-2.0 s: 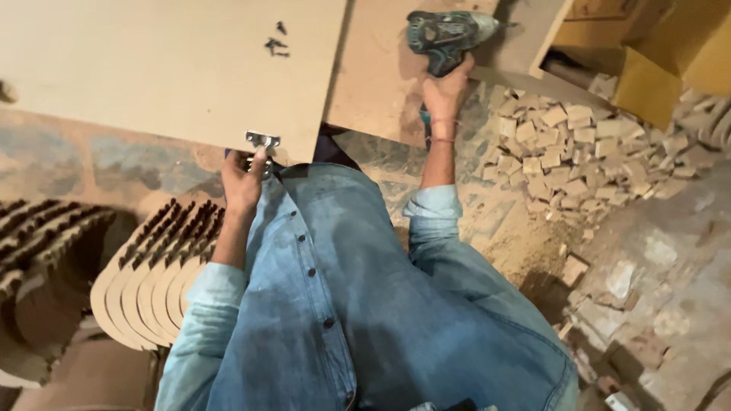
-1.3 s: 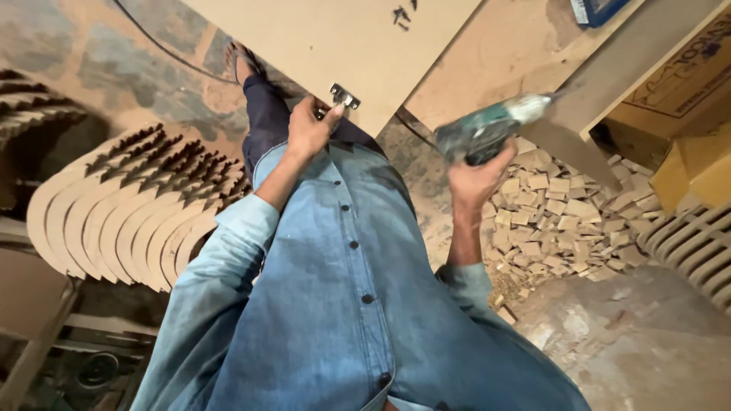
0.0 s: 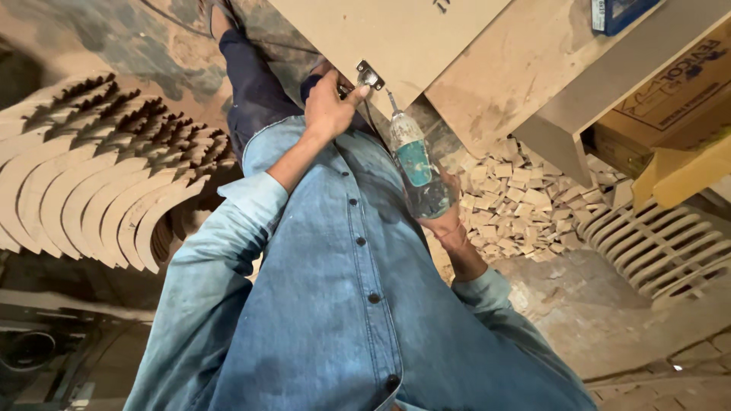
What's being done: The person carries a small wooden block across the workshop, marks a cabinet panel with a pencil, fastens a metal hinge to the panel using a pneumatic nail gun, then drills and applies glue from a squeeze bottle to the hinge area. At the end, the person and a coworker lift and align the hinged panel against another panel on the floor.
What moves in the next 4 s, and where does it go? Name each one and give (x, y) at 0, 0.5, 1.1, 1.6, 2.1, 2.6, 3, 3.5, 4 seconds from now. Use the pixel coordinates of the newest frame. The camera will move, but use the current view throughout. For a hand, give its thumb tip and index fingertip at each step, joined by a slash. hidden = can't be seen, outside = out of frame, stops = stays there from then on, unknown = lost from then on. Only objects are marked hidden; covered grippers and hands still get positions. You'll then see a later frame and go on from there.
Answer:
teal cordless drill: (416, 164) (418, 161) (419, 158) (419, 156) (423, 150) (427, 146) (432, 141) (436, 146) (434, 139)
metal cabinet hinge: (367, 80) (368, 78) (370, 78) (371, 77) (376, 74) (378, 72) stops
left hand: (367, 91)/(347, 90) (369, 92)/(349, 90) (370, 92)/(350, 89) (371, 92)/(352, 90) (376, 89)/(356, 88) (380, 89)/(359, 88) (383, 90)/(362, 91) (385, 91)/(364, 90) (385, 90)/(365, 86)
right hand: (405, 190)/(424, 164) (406, 181)/(419, 161) (410, 182)/(420, 163) (410, 181)/(419, 162) (414, 175)/(419, 158) (418, 173)/(429, 152) (423, 168)/(430, 152) (433, 185)/(450, 149) (430, 174)/(441, 136)

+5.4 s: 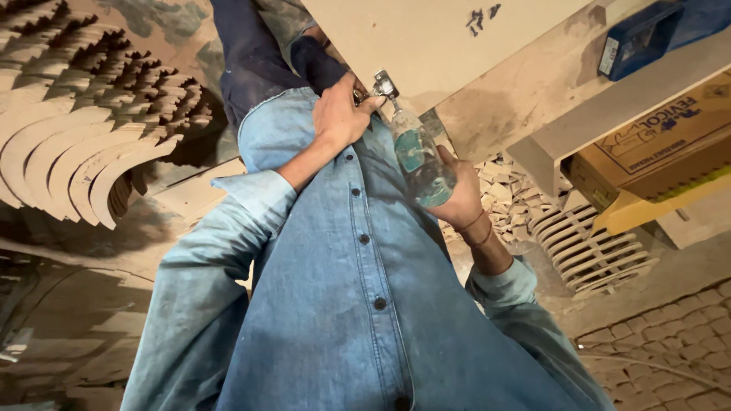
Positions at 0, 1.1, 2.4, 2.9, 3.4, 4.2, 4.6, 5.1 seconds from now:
teal cordless drill: (418, 156) (417, 150) (445, 137) (441, 130) (448, 158) (428, 173) (423, 148) (419, 146)
metal cabinet hinge: (383, 88) (383, 87) (412, 71) stops
small black screw: hidden hidden hidden hidden (425, 71) (401, 86) (399, 79) hidden
left hand: (381, 101)/(363, 86) (380, 97)/(358, 91) outside (509, 21)/(525, 4) (431, 56)/(432, 50) (393, 88)/(384, 98) (399, 72)/(399, 84) (393, 74)/(397, 81)
right hand: (411, 186)/(424, 163) (413, 176)/(428, 152) (430, 158)/(442, 147) (426, 157)/(458, 131) (426, 173)/(434, 161) (413, 191)/(418, 176) (409, 167)/(423, 140) (402, 169)/(412, 151)

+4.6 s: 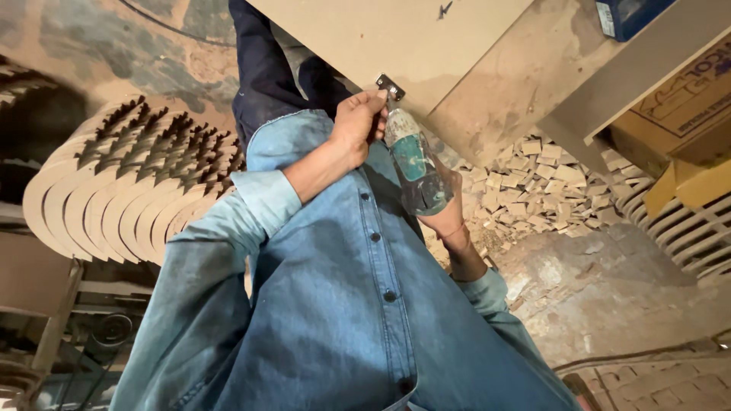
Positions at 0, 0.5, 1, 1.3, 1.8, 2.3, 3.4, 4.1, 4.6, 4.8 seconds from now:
teal cordless drill: (413, 162) (416, 159) (416, 152) (405, 129) (401, 125) (401, 126) (438, 152) (340, 135) (331, 93) (312, 85)
small black screw: hidden hidden hidden hidden hidden hidden hidden (280, 16) outside outside
left hand: (384, 94)/(386, 105) (380, 97)/(385, 102) (377, 98)/(379, 97) (447, 188)/(454, 168) (435, 175)/(443, 161) (430, 176)/(443, 165) outside (277, 6)/(276, 15) outside outside
right hand: (403, 182)/(412, 154) (404, 185)/(410, 165) (408, 182)/(416, 153) (419, 186)/(419, 158) (411, 173)/(417, 159) (408, 172)/(413, 153) (417, 176)/(425, 175) (307, 158)/(314, 150) (313, 125)/(317, 122) (307, 126)/(320, 93)

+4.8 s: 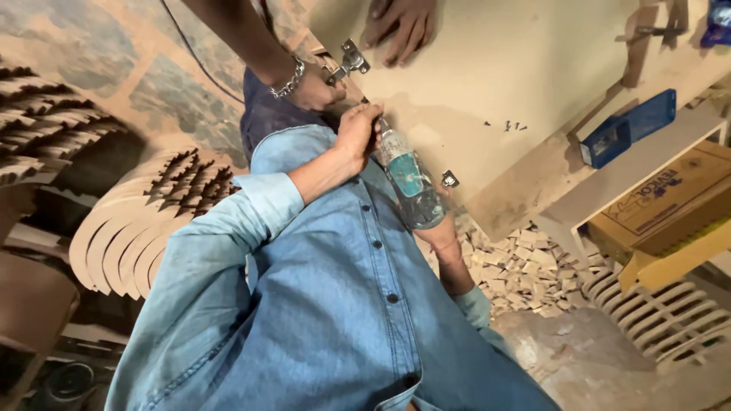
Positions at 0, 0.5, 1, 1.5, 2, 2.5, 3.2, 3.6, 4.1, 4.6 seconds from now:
teal cordless drill: (408, 178) (437, 181) (425, 177) (412, 153) (413, 143) (413, 140) (413, 125) stops
metal cabinet hinge: (348, 63) (348, 63) (348, 63) (348, 63) (348, 63) (348, 63) (363, 70) stops
small black screw: (378, 113) (397, 116) (389, 117) (378, 89) (377, 86) (377, 86) hidden hidden hidden hidden
left hand: (382, 107)/(379, 116) (397, 108)/(392, 118) (396, 111)/(387, 119) (378, 93)/(386, 97) (375, 91)/(386, 93) (375, 90)/(388, 93) (364, 76)/(342, 71) (363, 77)/(344, 77) (364, 76)/(344, 77) (363, 76)/(338, 65)
right hand: (398, 204)/(413, 184) (421, 202)/(423, 193) (414, 200)/(420, 189) (398, 175)/(402, 171) (402, 169)/(406, 167) (404, 168)/(407, 163) (403, 156)/(407, 146) (402, 155)/(405, 144) (405, 156)/(410, 146) (409, 158)/(415, 142)

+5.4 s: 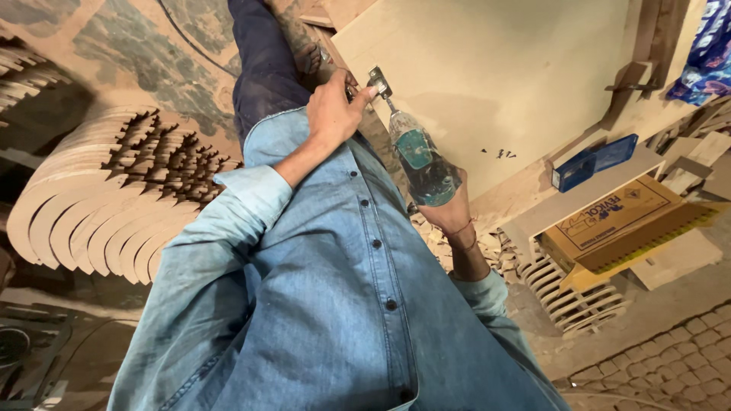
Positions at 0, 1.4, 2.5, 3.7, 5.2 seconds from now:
teal cordless drill: (419, 156) (420, 157) (414, 157) (412, 158) (418, 243)
left hand: (373, 90)/(353, 83) (372, 91)/(353, 82) (370, 95)/(350, 86) (374, 101)/(352, 90) (461, 155)/(468, 149)
right hand: (407, 185)/(413, 170) (410, 183)/(410, 170) (405, 184)/(411, 159) (405, 180)/(418, 158) (395, 253)/(398, 253)

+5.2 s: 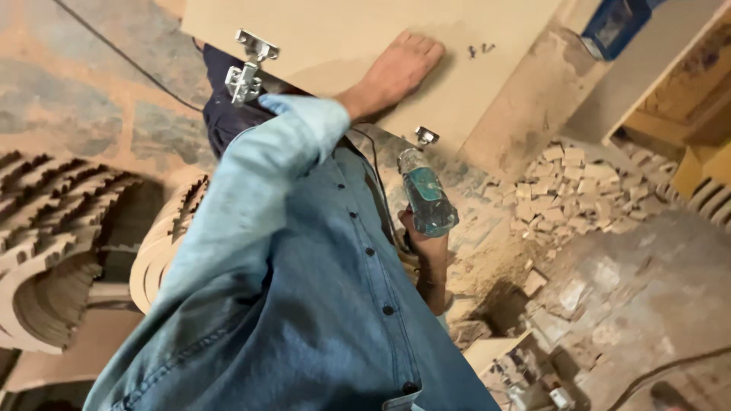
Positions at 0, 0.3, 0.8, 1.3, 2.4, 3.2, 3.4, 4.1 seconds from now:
teal cordless drill: (426, 192) (411, 156) (373, 136) (335, 107) (294, 81) (251, 55) (252, 55) (290, 99)
small black screw: hidden (367, 87) (292, 60) (286, 49) hidden hidden hidden hidden
left hand: (426, 68)/(433, 57) (356, 79)/(362, 84) (285, 55)/(301, 69) (285, 50)/(298, 51) (260, 49)/(274, 50) (244, 78)/(248, 43) (247, 76)/(252, 42) (273, 128)/(279, 73)
right hand: (402, 213)/(406, 211) (393, 183)/(394, 176) (378, 161)/(372, 145) (335, 135)/(331, 116) (293, 111)/(292, 84) (305, 115)/(302, 94) (304, 112)/(301, 91) (326, 137)/(328, 103)

